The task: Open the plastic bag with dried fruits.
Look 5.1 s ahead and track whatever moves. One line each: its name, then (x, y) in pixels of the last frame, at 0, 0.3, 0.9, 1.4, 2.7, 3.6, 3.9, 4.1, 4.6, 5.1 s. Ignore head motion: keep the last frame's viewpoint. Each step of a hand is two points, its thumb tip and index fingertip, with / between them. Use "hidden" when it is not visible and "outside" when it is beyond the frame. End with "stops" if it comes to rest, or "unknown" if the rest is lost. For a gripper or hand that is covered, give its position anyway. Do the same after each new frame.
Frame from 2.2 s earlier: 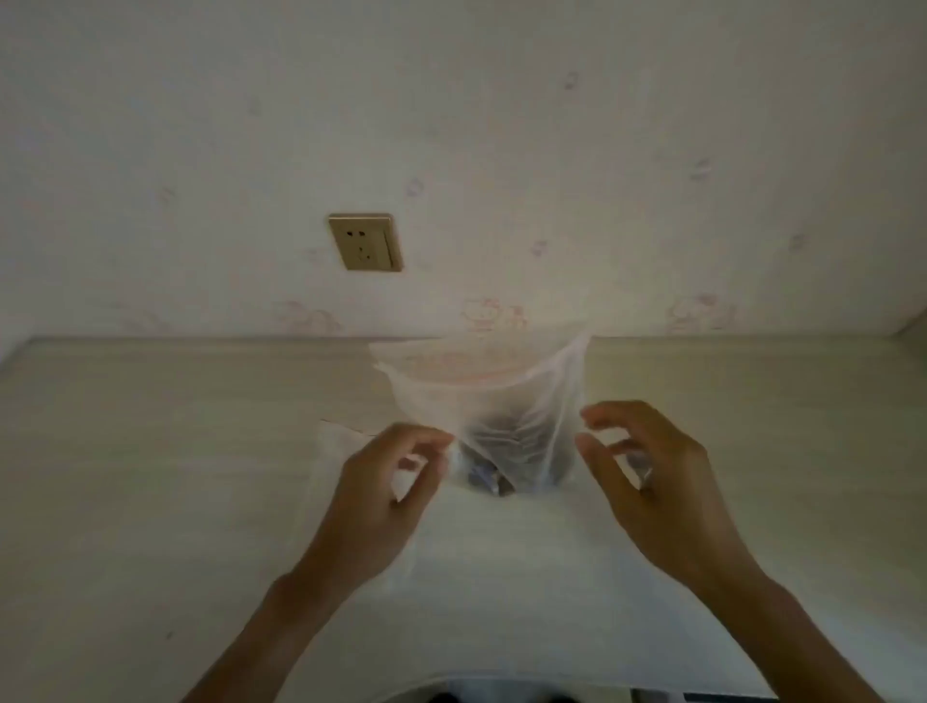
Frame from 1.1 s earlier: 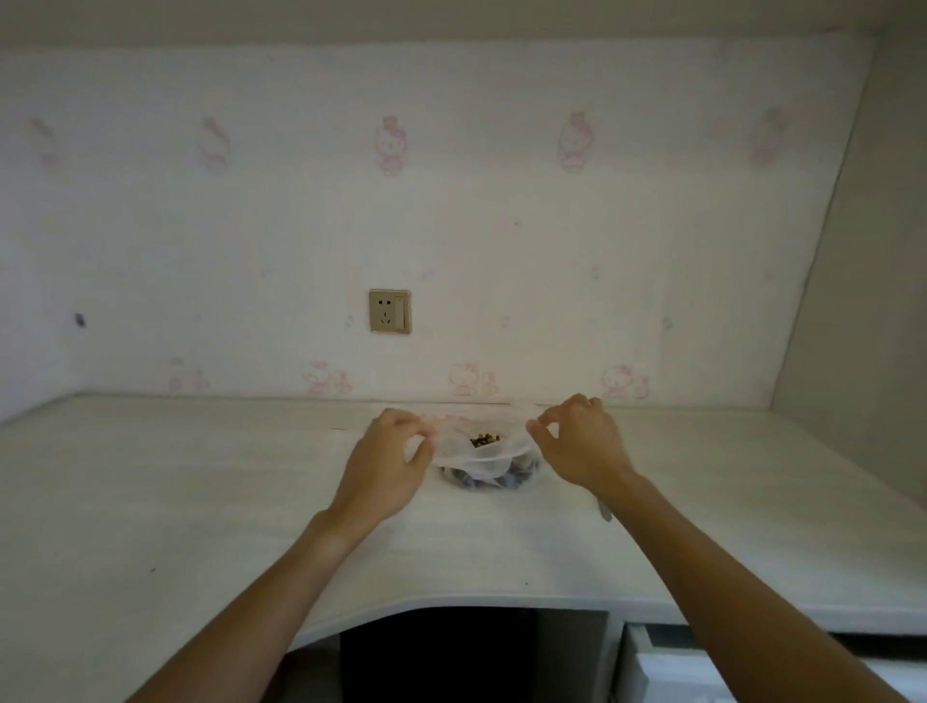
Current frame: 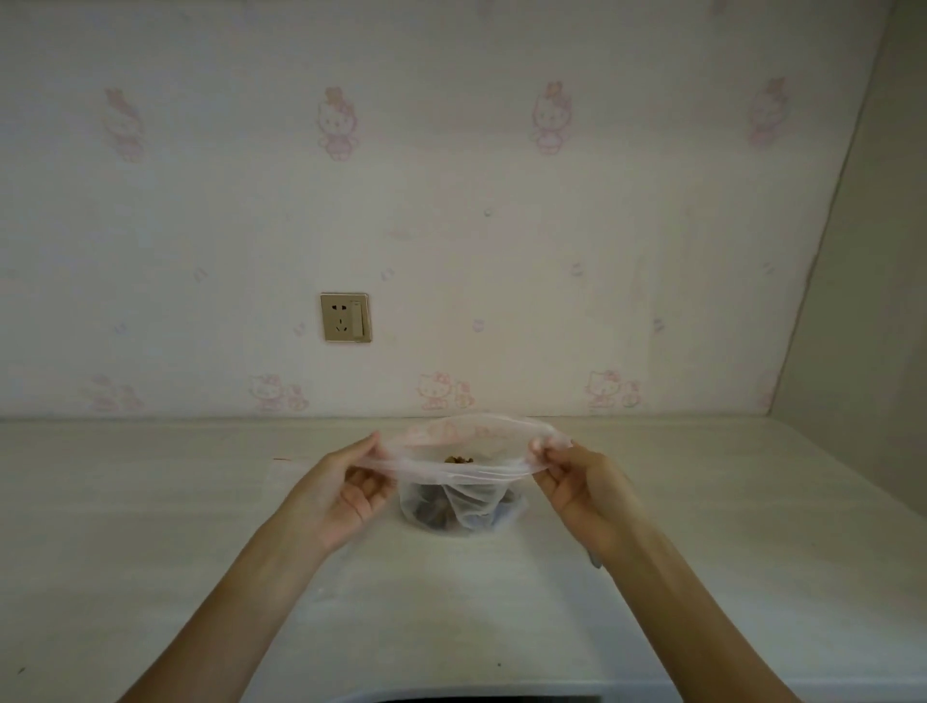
large plastic bag of dried fruits: (461, 478) (460, 484) (449, 479) (450, 491) (450, 497) (451, 498) (455, 494) (452, 498) (448, 502) (451, 515)
left hand: (386, 442)/(383, 446) (376, 451)/(384, 462) (380, 450)/(395, 437) (370, 458)/(392, 469) (409, 439)/(420, 463) (391, 466)/(391, 498) (373, 484)/(390, 480) (375, 493)/(395, 487) (408, 474)/(377, 454) (410, 466)/(415, 476)
right hand: (542, 456)/(541, 439) (537, 452)/(529, 459) (527, 433)/(512, 442) (536, 444)/(508, 451) (503, 430)/(488, 468) (510, 482)/(516, 496) (539, 477)/(522, 475) (535, 484)/(507, 477) (493, 471)/(501, 456) (509, 467)/(496, 483)

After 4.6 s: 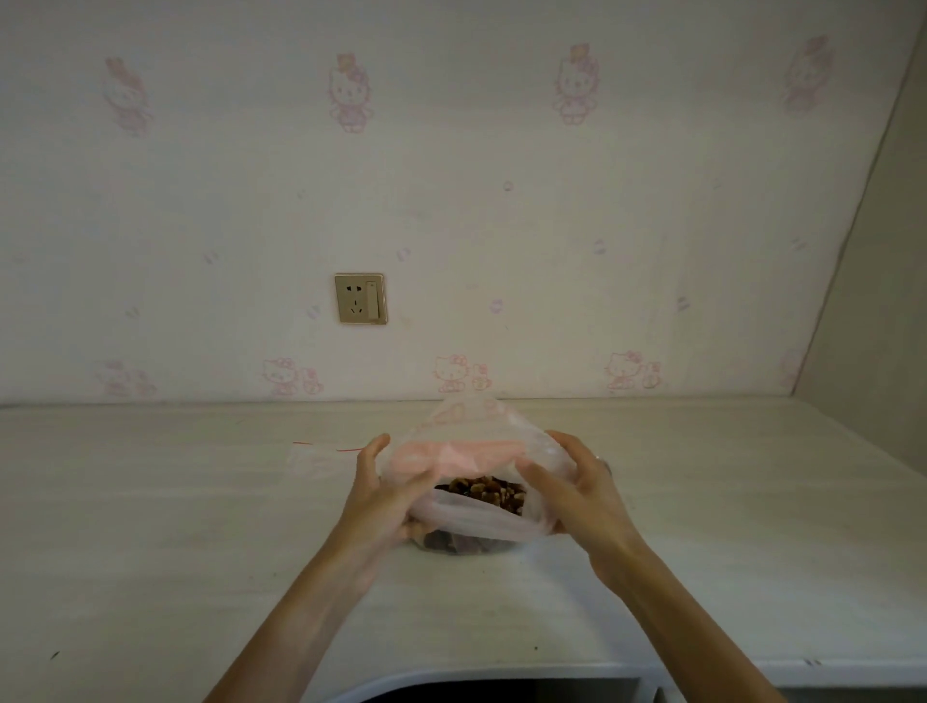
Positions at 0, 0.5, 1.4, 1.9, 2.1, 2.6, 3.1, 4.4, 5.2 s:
large plastic bag of dried fruits: (475, 486) (486, 492) (491, 504) (489, 506) (485, 503) (479, 497) (488, 506) (479, 430) (471, 464)
small clear zip bag: (326, 486) (326, 486) (326, 486) (326, 486) (326, 486) (326, 486) (326, 486) (326, 486) (324, 512)
left hand: (435, 458)/(400, 437) (435, 450)/(440, 459) (412, 491)/(424, 490) (421, 482)/(404, 474) (436, 466)/(429, 452) (423, 459)/(428, 466) (428, 448)/(411, 448) (448, 464)/(443, 439) (306, 496)/(311, 499)
right hand: (523, 454)/(530, 439) (536, 449)/(524, 466) (557, 491)/(538, 489) (546, 493)/(562, 468) (524, 463)/(533, 452) (540, 457)/(524, 474) (555, 445)/(557, 480) (514, 458)/(518, 448) (493, 532)/(490, 520)

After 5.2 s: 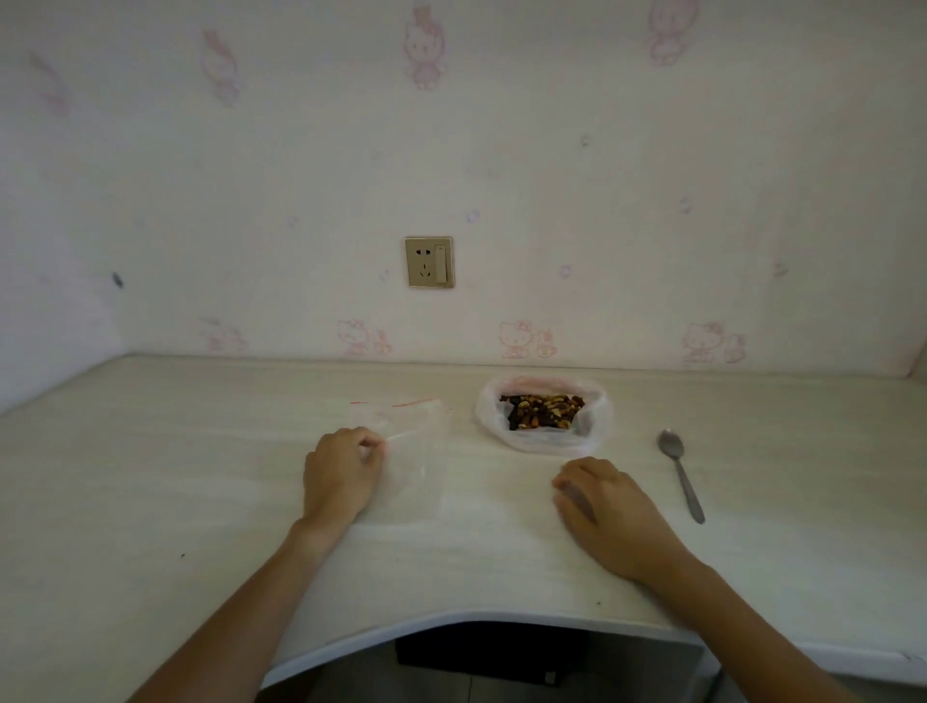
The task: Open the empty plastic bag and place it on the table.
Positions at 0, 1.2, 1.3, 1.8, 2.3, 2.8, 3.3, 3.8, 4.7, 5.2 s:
small clear zip bag: (397, 459) (535, 468) (539, 469) (546, 448) (555, 422) (559, 426) (551, 416) (560, 424) (556, 443) (560, 441)
left hand: (380, 446)/(384, 448) (515, 370)/(482, 379) (502, 383)/(487, 394) (507, 390)/(501, 391) (509, 401)/(504, 412) (553, 448)/(540, 429) (502, 416)/(492, 422) (518, 422)/(524, 422) (510, 440)/(501, 436) (511, 438)/(511, 426)
right hand: (558, 492)/(554, 481) (570, 393)/(564, 396) (573, 394)/(566, 394) (605, 399)/(597, 401) (607, 410)/(588, 404) (574, 448)/(582, 433) (606, 436)/(631, 434) (608, 424)/(612, 435) (603, 450)/(619, 445) (613, 447)/(595, 447)

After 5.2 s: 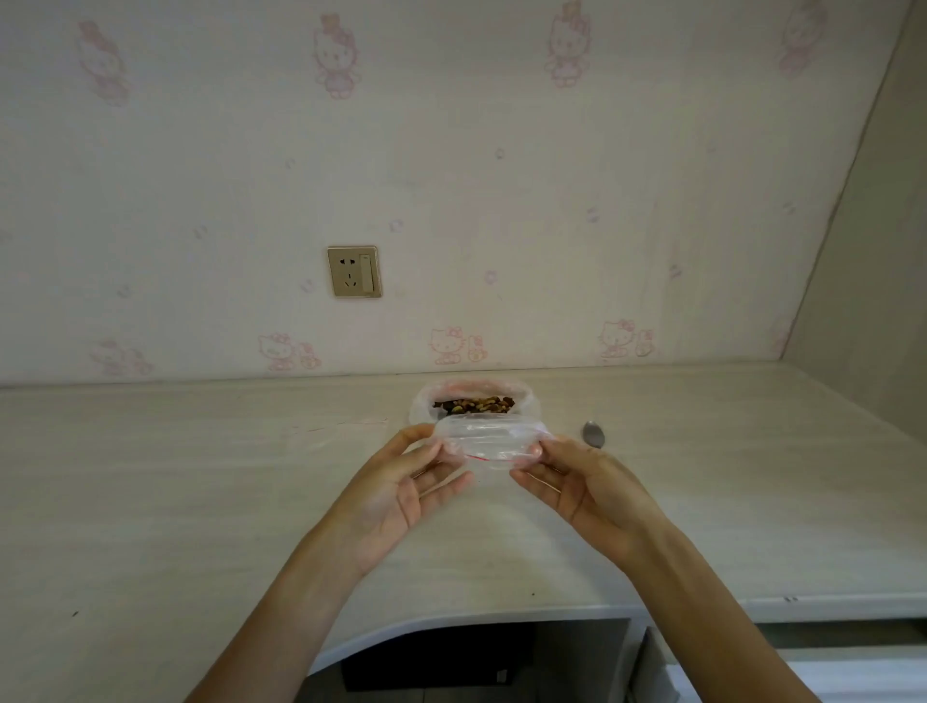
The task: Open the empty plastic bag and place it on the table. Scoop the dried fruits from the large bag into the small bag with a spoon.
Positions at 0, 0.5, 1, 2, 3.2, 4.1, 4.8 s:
small clear zip bag: (490, 442) (491, 463) (494, 473) (485, 503) (501, 496) stops
metal spoon: (597, 442) (597, 442) (597, 442) (597, 442) (582, 403) (518, 373) (521, 376)
left hand: (441, 443)/(442, 432) (457, 451)/(461, 453) (451, 474)/(464, 480) (492, 529)/(476, 489) (442, 406)/(406, 386) (439, 412)/(435, 386) (437, 415)/(441, 383)
right hand: (537, 443)/(522, 444) (523, 445)/(512, 456) (539, 470)/(541, 451) (508, 505)/(499, 489) (607, 422)/(600, 429) (549, 358)/(543, 382) (531, 372)/(518, 396)

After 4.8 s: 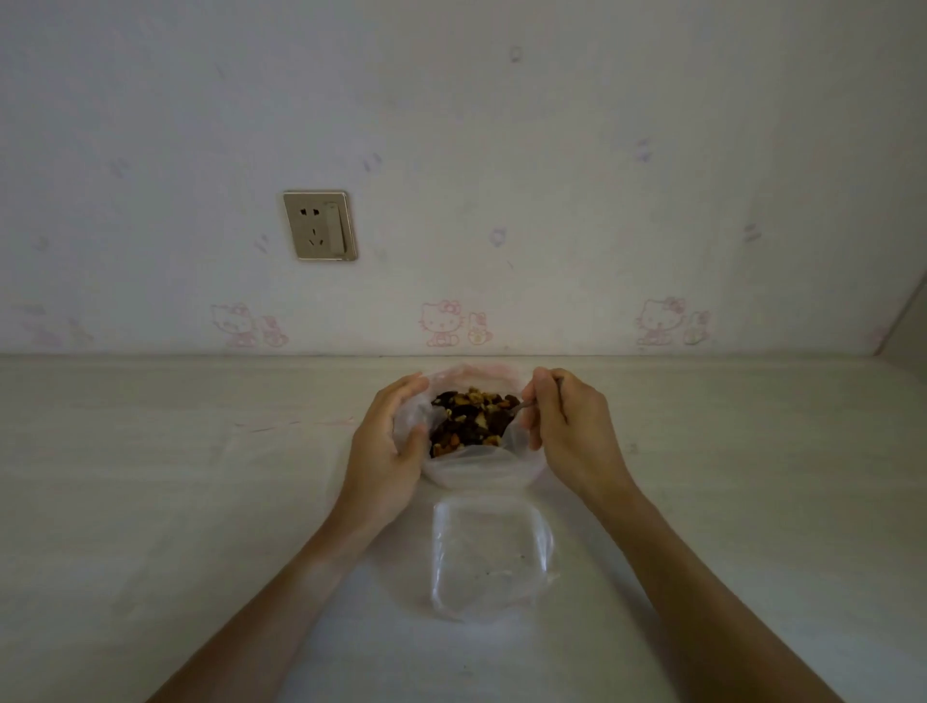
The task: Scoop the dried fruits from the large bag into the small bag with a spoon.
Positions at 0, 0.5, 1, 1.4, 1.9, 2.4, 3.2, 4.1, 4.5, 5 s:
small clear zip bag: (491, 555) (491, 555) (491, 555) (479, 539) (479, 535) (474, 514) (477, 515) (477, 515) (477, 516) (485, 510)
metal spoon: (521, 406) (511, 415) (517, 408) (536, 494) (473, 607) (533, 437) (511, 422) (500, 420) (516, 454) (490, 599)
left hand: (415, 422)/(422, 380) (415, 421)/(417, 380) (451, 451)/(445, 447) (466, 497)/(469, 501) (456, 487)/(459, 493) (408, 447)/(413, 464) (436, 405)/(439, 401) (405, 393)/(389, 386) (441, 446)/(404, 500) (445, 472)/(447, 486)
right hand: (545, 370)/(524, 403) (560, 388)/(535, 407) (584, 374)/(554, 394) (619, 422)/(590, 452) (550, 518)/(525, 546) (603, 380)/(573, 415) (541, 389)/(519, 415) (554, 389)/(526, 408) (587, 401)/(555, 429) (565, 502)/(536, 528)

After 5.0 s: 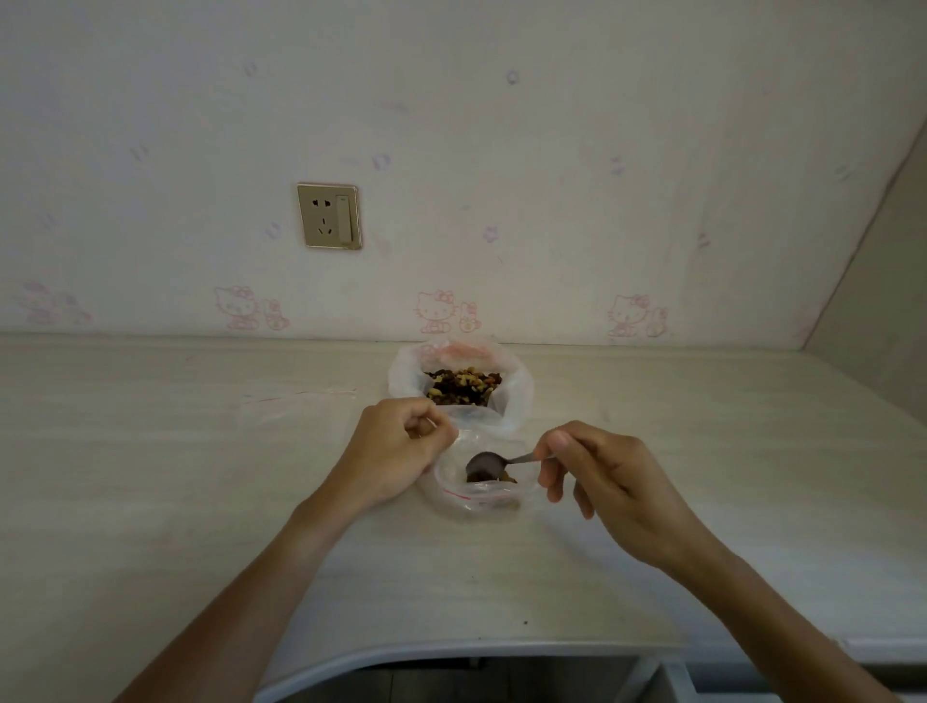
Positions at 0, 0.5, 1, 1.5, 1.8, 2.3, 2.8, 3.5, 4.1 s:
metal spoon: (521, 459) (531, 389) (516, 388) (507, 395) (510, 395) (511, 380) (527, 406) (527, 378) (500, 390)
left hand: (450, 429)/(453, 439) (437, 403)/(422, 433) (435, 384)/(399, 388) (435, 407)/(430, 373) (436, 394)/(430, 356) (420, 376)/(391, 380) (455, 423)/(441, 445) (447, 406)/(435, 427) (428, 393)/(411, 409)
right hand: (558, 435)/(534, 461) (583, 355)/(555, 387) (547, 339)/(534, 382) (526, 367)/(509, 392) (538, 369)/(517, 389) (552, 357)/(529, 379) (580, 366)/(557, 399) (582, 338)/(558, 372) (520, 350)/(510, 389)

